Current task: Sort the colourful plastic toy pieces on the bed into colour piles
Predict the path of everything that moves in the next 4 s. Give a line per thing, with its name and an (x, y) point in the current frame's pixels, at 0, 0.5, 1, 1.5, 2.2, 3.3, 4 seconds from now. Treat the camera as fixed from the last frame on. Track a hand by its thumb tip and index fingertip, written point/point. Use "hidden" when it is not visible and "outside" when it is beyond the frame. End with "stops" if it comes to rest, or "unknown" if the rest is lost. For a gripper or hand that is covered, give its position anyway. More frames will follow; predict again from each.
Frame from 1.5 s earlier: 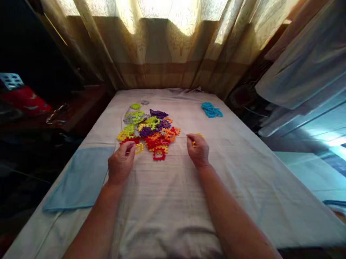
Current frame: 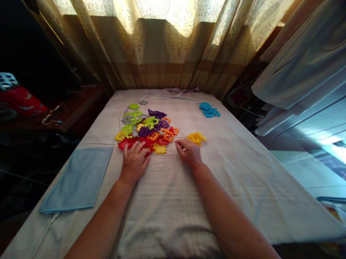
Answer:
solid yellow square piece: (161, 149) (160, 149) (195, 137) (197, 135) (197, 135) hidden hidden
yellow toothed piece: hidden (150, 147) (150, 147) (150, 147) (152, 146) (187, 131) (188, 131)
left hand: (148, 156)/(149, 153) (141, 153)/(141, 148) (141, 154)/(140, 148) (141, 154)/(141, 148) (141, 154)/(141, 148) (141, 154)/(143, 146) (143, 154)/(141, 145)
right hand: (178, 143)/(174, 143) (157, 154)/(163, 148) (191, 138)/(199, 135) (183, 140)/(181, 136) (156, 148)/(159, 149) (184, 133)/(183, 134) (151, 145)/(152, 145)

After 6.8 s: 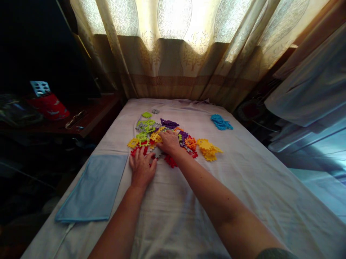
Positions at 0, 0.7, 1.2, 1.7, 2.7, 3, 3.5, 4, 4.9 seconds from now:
yellow toothed piece: (162, 130) (162, 130) (210, 140) hidden hidden hidden hidden hidden hidden
yellow toothed piece: hidden hidden hidden hidden hidden hidden hidden (172, 144) (205, 135)
bunch of yellow pieces: (209, 150) (209, 150) (209, 150) (209, 150) (203, 142) (204, 137) (210, 141) stops
left hand: (154, 160)/(153, 155) (154, 160)/(153, 154) (154, 160)/(153, 154) (154, 159)/(153, 156) (153, 159)/(153, 154) (153, 159)/(153, 154) (155, 159)/(154, 157) (157, 161)/(155, 154) (159, 163)/(159, 160)
right hand: (157, 143)/(158, 136) (159, 136)/(159, 137) (216, 138)/(212, 136) (210, 139)/(207, 139) (195, 148)/(196, 141) (200, 143)/(200, 138) (158, 149)/(158, 143) (176, 144)/(178, 143) (210, 135)/(209, 133)

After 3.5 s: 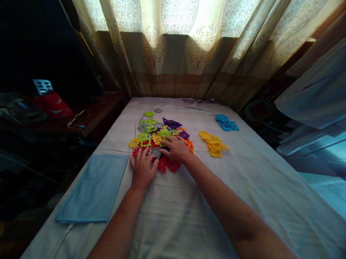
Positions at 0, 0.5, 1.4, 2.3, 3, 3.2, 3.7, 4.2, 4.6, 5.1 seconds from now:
yellow toothed piece: hidden (174, 144) (208, 136) hidden hidden hidden hidden hidden hidden hidden
yellow toothed piece: hidden hidden (160, 146) (160, 146) (160, 146) (160, 146) (213, 136) hidden hidden hidden
left hand: (156, 160)/(155, 158) (158, 162)/(156, 155) (160, 164)/(160, 161) (160, 163)/(161, 155) (160, 163)/(162, 159) (161, 163)/(162, 159) (160, 163)/(162, 160) (159, 162)/(161, 160) (156, 160)/(157, 156) (148, 155)/(149, 150)
right hand: (160, 150)/(160, 144) (179, 146)/(180, 144) (215, 136)/(213, 134) (166, 144)/(166, 144) (166, 146)/(165, 145) (165, 146)/(164, 146) (217, 134)/(216, 135) (197, 136)/(195, 139) (183, 140)/(180, 142) (158, 140)/(158, 138)

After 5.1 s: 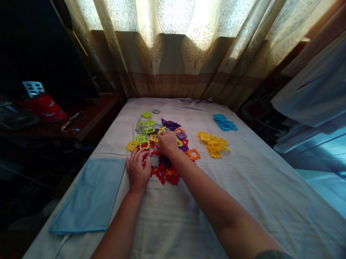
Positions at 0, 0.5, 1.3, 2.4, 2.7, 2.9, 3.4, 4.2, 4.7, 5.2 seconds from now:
yellow toothed piece: (155, 137) (164, 133) (218, 140) hidden hidden hidden hidden hidden hidden hidden
yellow toothed square piece: (132, 146) (132, 146) (132, 146) (132, 146) (132, 146) (132, 146) (132, 146) (132, 146) (131, 145) (143, 135)
left hand: (148, 158)/(148, 153) (148, 158)/(149, 153) (149, 158)/(150, 154) (148, 158)/(150, 154) (148, 158)/(149, 154) (148, 158)/(149, 154) (148, 158)/(149, 154) (149, 159)/(150, 154) (134, 148)/(126, 144) (146, 140)/(139, 133)
right hand: (157, 142)/(157, 140) (169, 134)/(167, 135) (226, 137)/(224, 137) (169, 136)/(164, 134) (168, 136)/(163, 136) (167, 130)/(163, 128) (165, 131)/(164, 131) (216, 143)/(215, 139) (206, 159)/(201, 156) (225, 152)/(219, 149)

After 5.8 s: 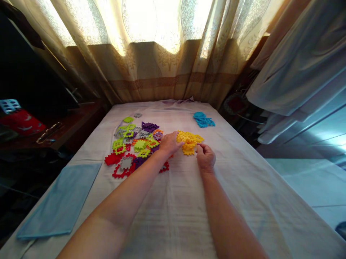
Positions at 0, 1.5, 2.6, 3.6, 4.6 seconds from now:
bunch of yellow pieces: (190, 142) (190, 142) (183, 128) (180, 119) (177, 119)
left hand: (184, 143)/(178, 133) (156, 175)/(159, 160) (163, 172)/(167, 162) stops
right hand: (199, 145)/(196, 145) (195, 146)/(193, 146) (174, 130)/(180, 124) (172, 121)/(172, 121) (179, 125)/(180, 122)

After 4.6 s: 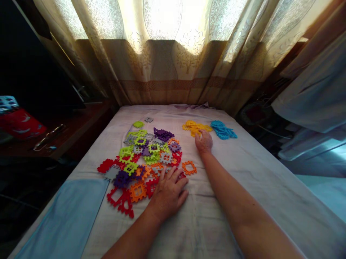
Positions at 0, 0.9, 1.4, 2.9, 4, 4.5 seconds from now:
orange square frame piece: (189, 168) (189, 169) (205, 171) (209, 172) stops
orange toothed square piece: (138, 191) (138, 191) (138, 191) (212, 170) (215, 176) (215, 176)
left hand: (187, 193)/(188, 181) (141, 199)/(146, 191) (140, 199)/(135, 186) (143, 195)/(146, 188) (142, 174)/(144, 171) (181, 197)/(181, 190)
right hand: (197, 134)/(197, 130) (190, 179)/(188, 172) (204, 176)/(204, 171) (217, 172)/(218, 164) (223, 173)/(217, 166) (194, 186)/(189, 184)

